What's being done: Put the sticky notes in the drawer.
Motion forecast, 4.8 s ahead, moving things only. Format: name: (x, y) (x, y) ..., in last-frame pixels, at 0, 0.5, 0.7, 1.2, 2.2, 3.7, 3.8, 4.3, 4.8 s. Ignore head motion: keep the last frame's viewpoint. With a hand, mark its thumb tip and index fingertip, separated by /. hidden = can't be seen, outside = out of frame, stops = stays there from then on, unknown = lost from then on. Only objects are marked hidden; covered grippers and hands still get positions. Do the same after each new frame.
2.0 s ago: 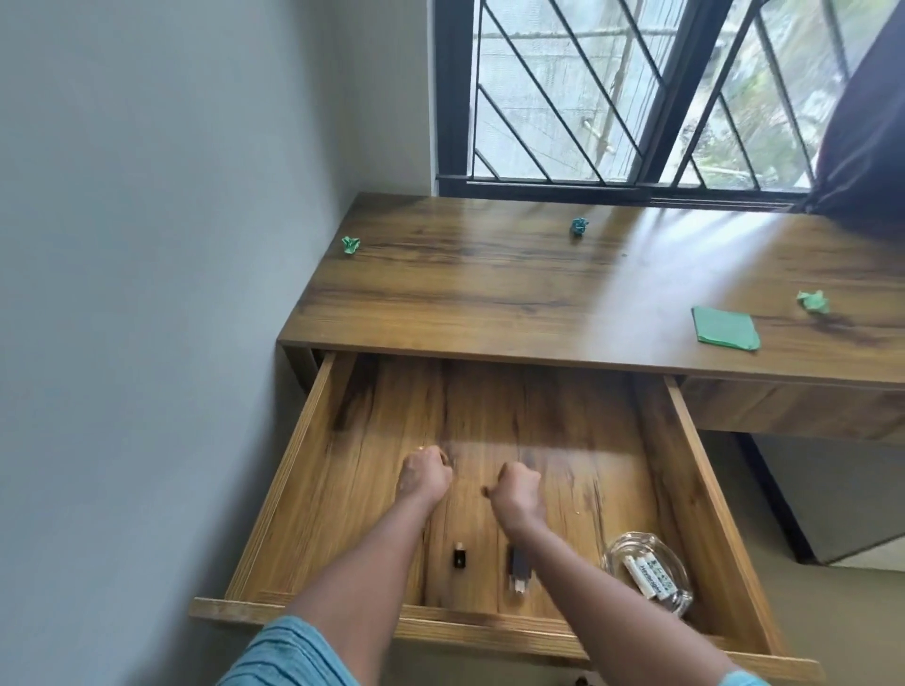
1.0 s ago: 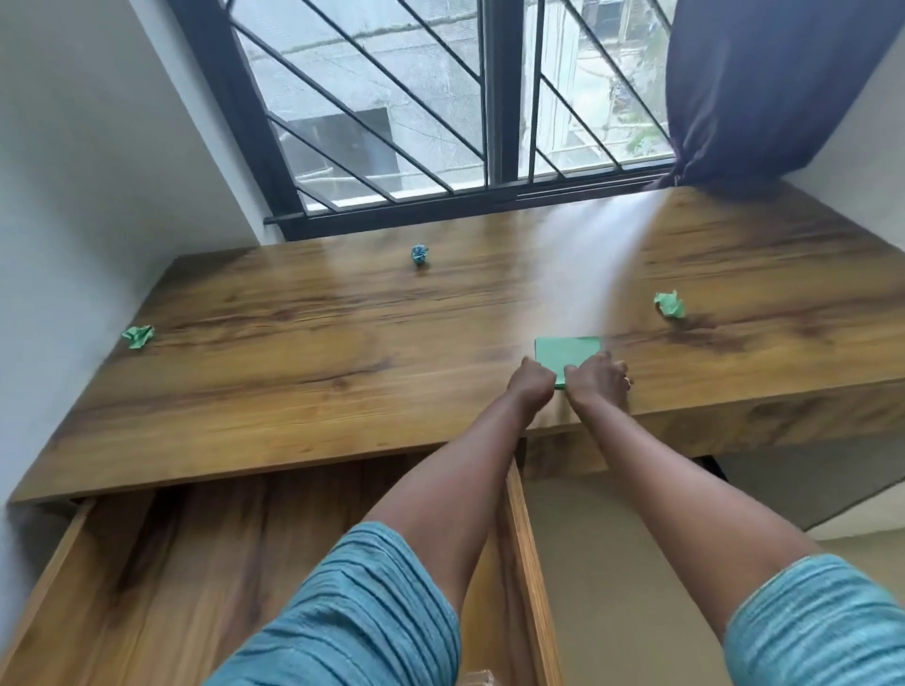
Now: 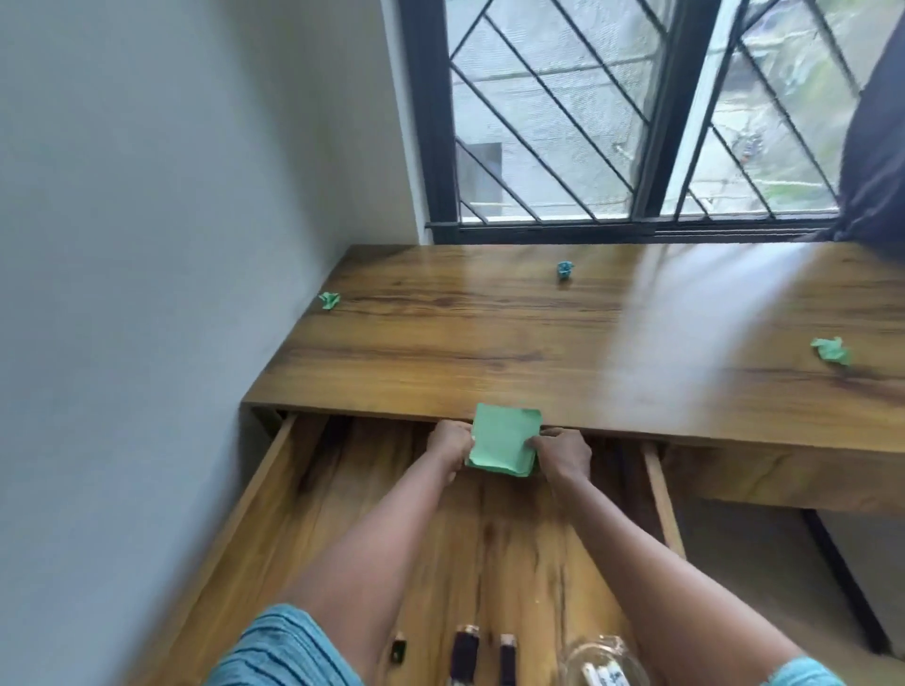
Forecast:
green sticky note pad: (505, 438) (339, 585) (337, 601) (319, 629) (317, 600) hidden hidden hidden hidden
wooden desk drawer: (452, 566) (452, 566) (452, 566) (452, 566) (449, 585) (466, 468) (467, 461) (465, 459) (446, 468)
left hand: (470, 446)/(481, 439) (308, 588)/(306, 578) (300, 595)/(306, 583) (337, 642)/(334, 595) outside/(396, 681) (429, 463)/(435, 452) (431, 454)/(434, 440) (441, 423)/(453, 423) (539, 333)/(532, 337)
right hand: (533, 441)/(533, 434) (359, 594)/(372, 588) (358, 612)/(370, 602) (371, 626)/(380, 630) outside (470, 446)/(560, 453) (469, 436)/(559, 439) (474, 432)/(549, 410) (644, 345)/(669, 336)

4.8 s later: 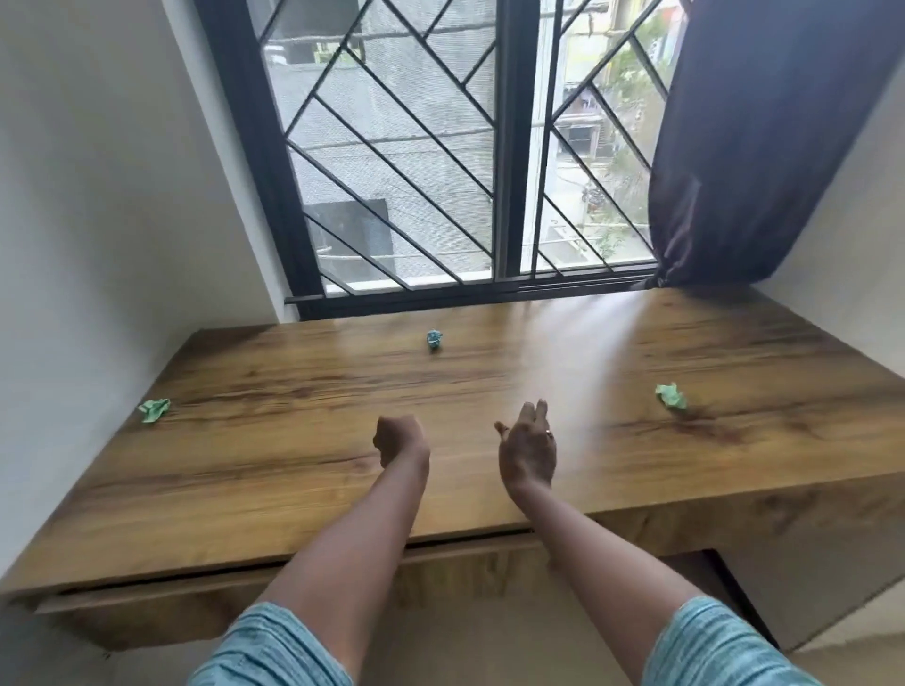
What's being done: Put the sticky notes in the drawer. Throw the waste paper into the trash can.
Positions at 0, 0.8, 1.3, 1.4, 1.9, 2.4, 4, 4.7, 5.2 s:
crumpled blue paper: (434, 338) (433, 334) (387, 389) (377, 402) (310, 481) outside hidden hidden hidden
crumpled light green paper: (670, 396) (666, 388) (547, 411) (520, 416) (374, 445) (150, 663) hidden hidden hidden
left hand: (396, 429)/(393, 430) (461, 341)/(440, 322) unknown
right hand: (505, 424)/(528, 410) (648, 385)/(657, 392) unknown

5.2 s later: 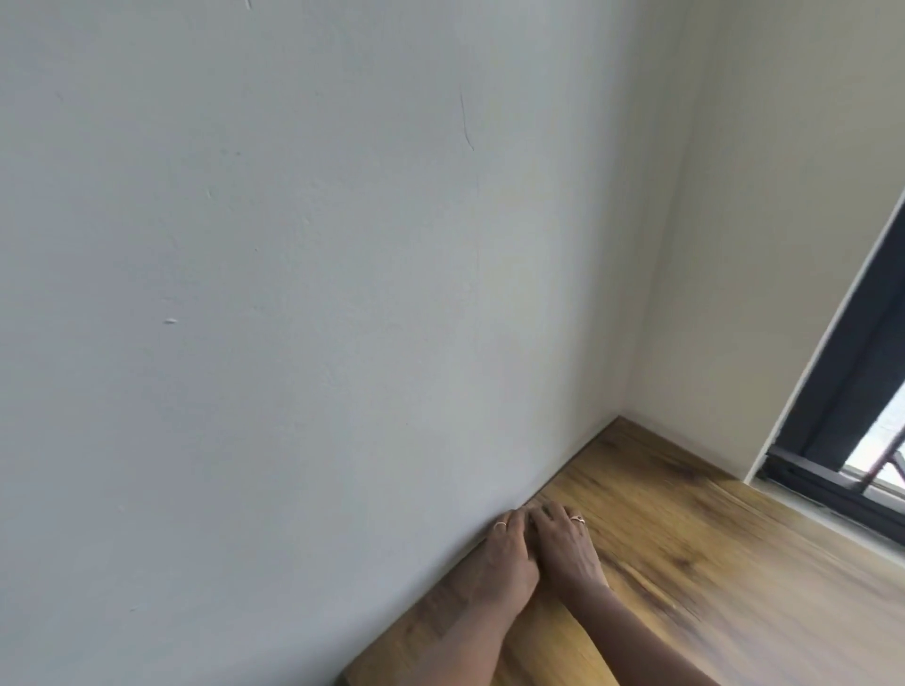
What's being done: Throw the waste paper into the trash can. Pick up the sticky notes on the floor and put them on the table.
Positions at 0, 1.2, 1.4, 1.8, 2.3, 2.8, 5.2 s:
left hand: (526, 540)/(526, 498) outside outside outside outside unknown
right hand: (527, 527)/(521, 507) outside outside outside outside unknown

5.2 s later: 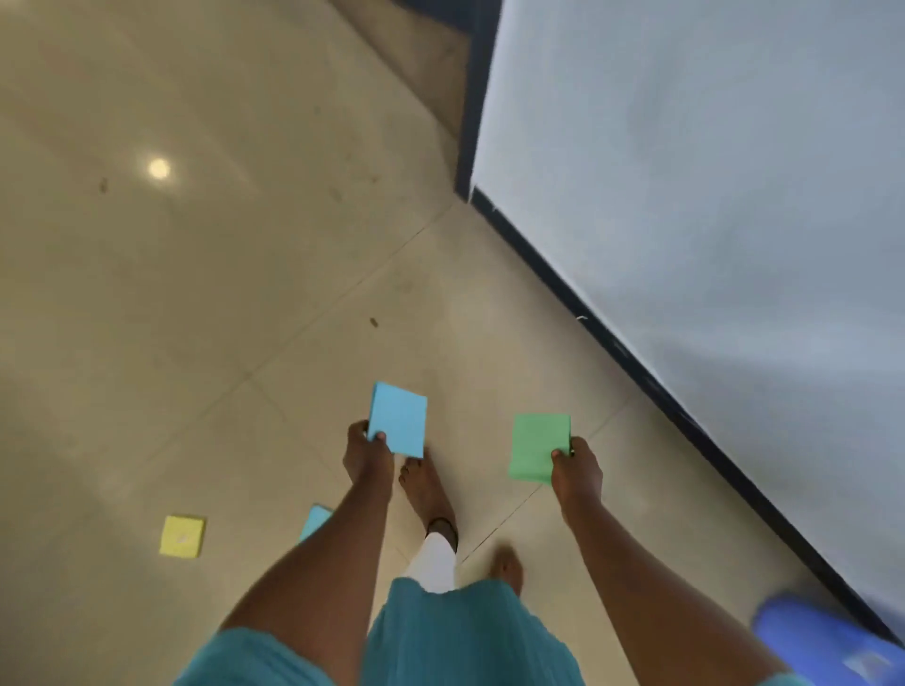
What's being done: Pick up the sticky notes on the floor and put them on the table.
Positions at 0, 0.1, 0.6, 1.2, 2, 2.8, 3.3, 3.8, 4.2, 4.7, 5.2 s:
thick green sticky note pad: (540, 446) (568, 470) outside hidden hidden hidden hidden hidden hidden hidden hidden
thick blue sticky note pad: (399, 419) (434, 436) outside hidden hidden hidden hidden hidden hidden hidden hidden
left hand: (393, 445)/(380, 437) (417, 461)/(409, 448) outside unknown
right hand: (561, 457)/(558, 454) (591, 486)/(585, 480) outside unknown

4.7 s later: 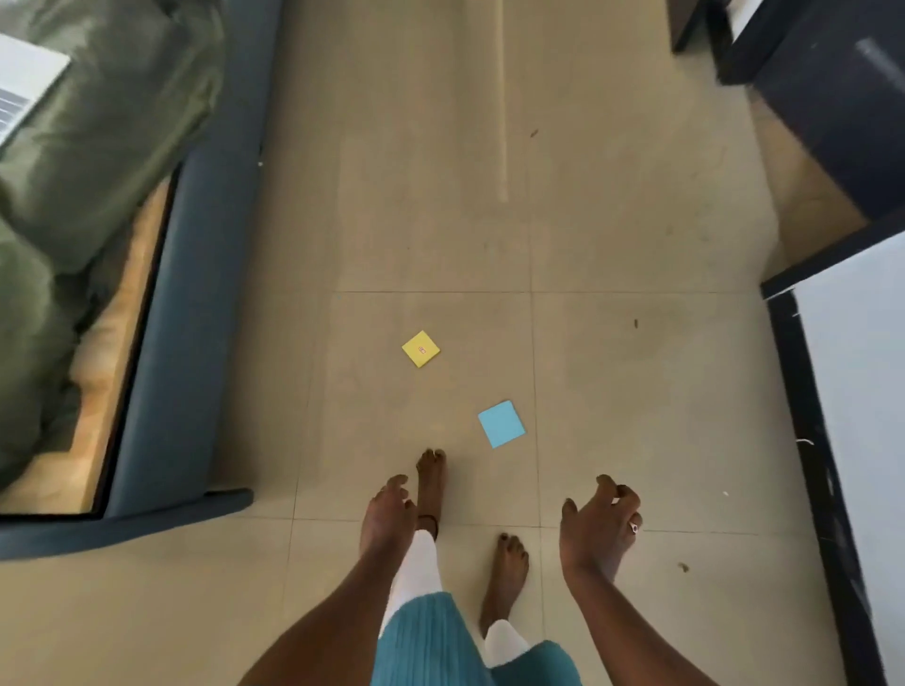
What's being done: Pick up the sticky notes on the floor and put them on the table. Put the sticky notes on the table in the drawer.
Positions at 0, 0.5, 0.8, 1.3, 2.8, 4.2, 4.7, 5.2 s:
thin blue sticky note pad: (501, 423) (501, 423) (498, 421) (498, 425) outside hidden hidden hidden
yellow sticky note pad: (420, 348) (420, 348) (423, 347) (421, 350) outside hidden hidden hidden
left hand: (403, 503)/(404, 477) (415, 381)/(405, 366) (423, 355)/(405, 336) (423, 354)/(401, 346) outside unknown
right hand: (573, 507)/(599, 485) (496, 432)/(520, 420) (491, 430)/(521, 416) (503, 428)/(522, 418) outside unknown

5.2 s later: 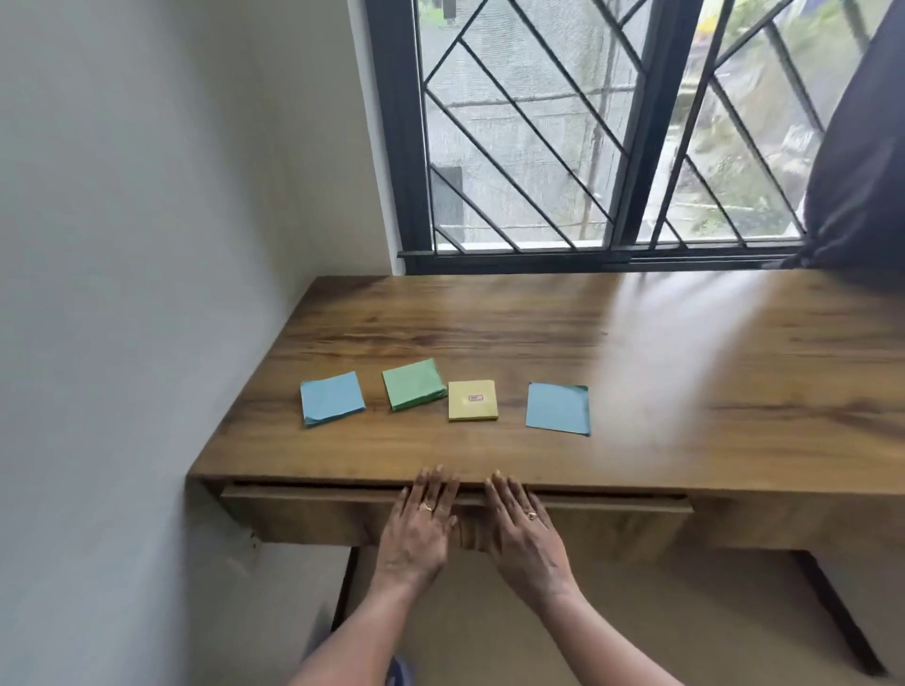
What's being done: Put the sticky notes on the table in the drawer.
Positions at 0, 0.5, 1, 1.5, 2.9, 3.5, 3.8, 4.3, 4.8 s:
wooden desk drawer: (460, 521) (468, 535) (466, 590) (468, 649) (467, 639) stops
thin blue sticky note pad: (559, 407) (559, 407) (559, 407) (559, 407) (559, 407) (559, 407) (553, 394) (568, 443) (587, 513)
yellow sticky note pad: (472, 400) (472, 400) (472, 400) (472, 400) (472, 400) (472, 400) (479, 399) (483, 406) (492, 503)
left hand: (446, 502)/(445, 461) (447, 529)/(439, 491) (431, 643)/(430, 603) outside outside (467, 423)/(461, 389) (468, 421)/(462, 370) (474, 431)/(473, 375) (484, 507)/(468, 468)
right hand: (486, 538)/(489, 499) (489, 541)/(486, 503) (506, 653)/(490, 647) outside outside (558, 434)/(563, 425) (546, 414)/(562, 388) (545, 447)/(591, 427) (611, 525)/(631, 501)

